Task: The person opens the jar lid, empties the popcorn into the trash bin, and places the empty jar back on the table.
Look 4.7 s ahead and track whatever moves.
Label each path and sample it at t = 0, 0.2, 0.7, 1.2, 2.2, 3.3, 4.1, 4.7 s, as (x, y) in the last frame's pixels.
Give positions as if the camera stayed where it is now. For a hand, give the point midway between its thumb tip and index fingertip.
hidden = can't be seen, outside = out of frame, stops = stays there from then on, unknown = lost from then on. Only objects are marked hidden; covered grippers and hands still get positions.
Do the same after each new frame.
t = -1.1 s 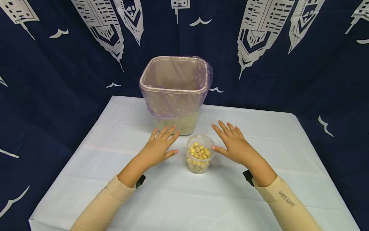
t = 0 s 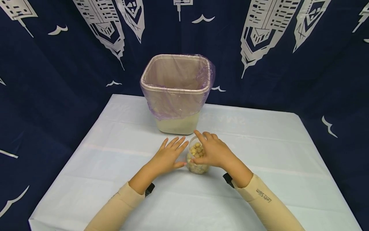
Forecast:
clear plastic jar: (198, 159) (193, 156) (188, 151) (188, 150) (189, 152) stops
yellow popcorn: (197, 158) (193, 155) (190, 151) (189, 152) (190, 155) stops
right hand: (197, 145) (199, 144) (201, 143) (202, 145) (200, 153) (204, 146) (203, 156) (207, 144)

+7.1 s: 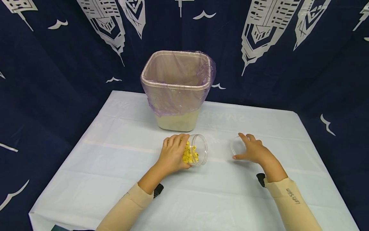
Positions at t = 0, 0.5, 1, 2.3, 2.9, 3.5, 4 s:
clear plastic jar: (189, 150) (188, 151) (188, 151) (188, 151) (188, 151) (177, 128) (163, 89)
clear round jar lid: (243, 148) (242, 153) stops
yellow popcorn: (190, 154) (190, 154) (190, 154) (189, 154) (189, 154) (177, 131) (164, 95)
left hand: (194, 152) (194, 152) (194, 152) (193, 151) (193, 151) (180, 130) (167, 93)
right hand: (240, 145) (239, 151) (239, 147) (217, 74) (208, 80) stops

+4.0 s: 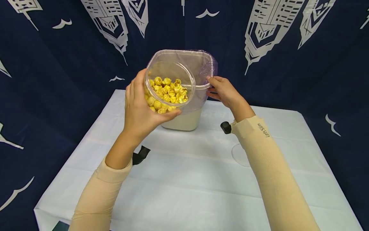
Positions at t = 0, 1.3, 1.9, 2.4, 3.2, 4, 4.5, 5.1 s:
clear plastic jar: (165, 89) (166, 44) (165, 47) (168, 48) (164, 44) (175, 39) (185, 59) (195, 95)
yellow popcorn: (166, 94) (176, 58) (180, 72) hidden hidden hidden hidden hidden
left hand: (170, 92) (178, 48) (178, 50) (187, 55) (175, 48) (178, 38) (186, 58) (196, 94)

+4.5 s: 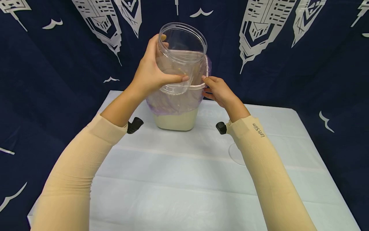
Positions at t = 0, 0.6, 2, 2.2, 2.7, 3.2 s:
clear plastic jar: (179, 59) (190, 95) (188, 132) (188, 134) (187, 138) (187, 140)
left hand: (180, 58) (191, 94) (191, 131) (190, 133) (189, 136) (189, 139)

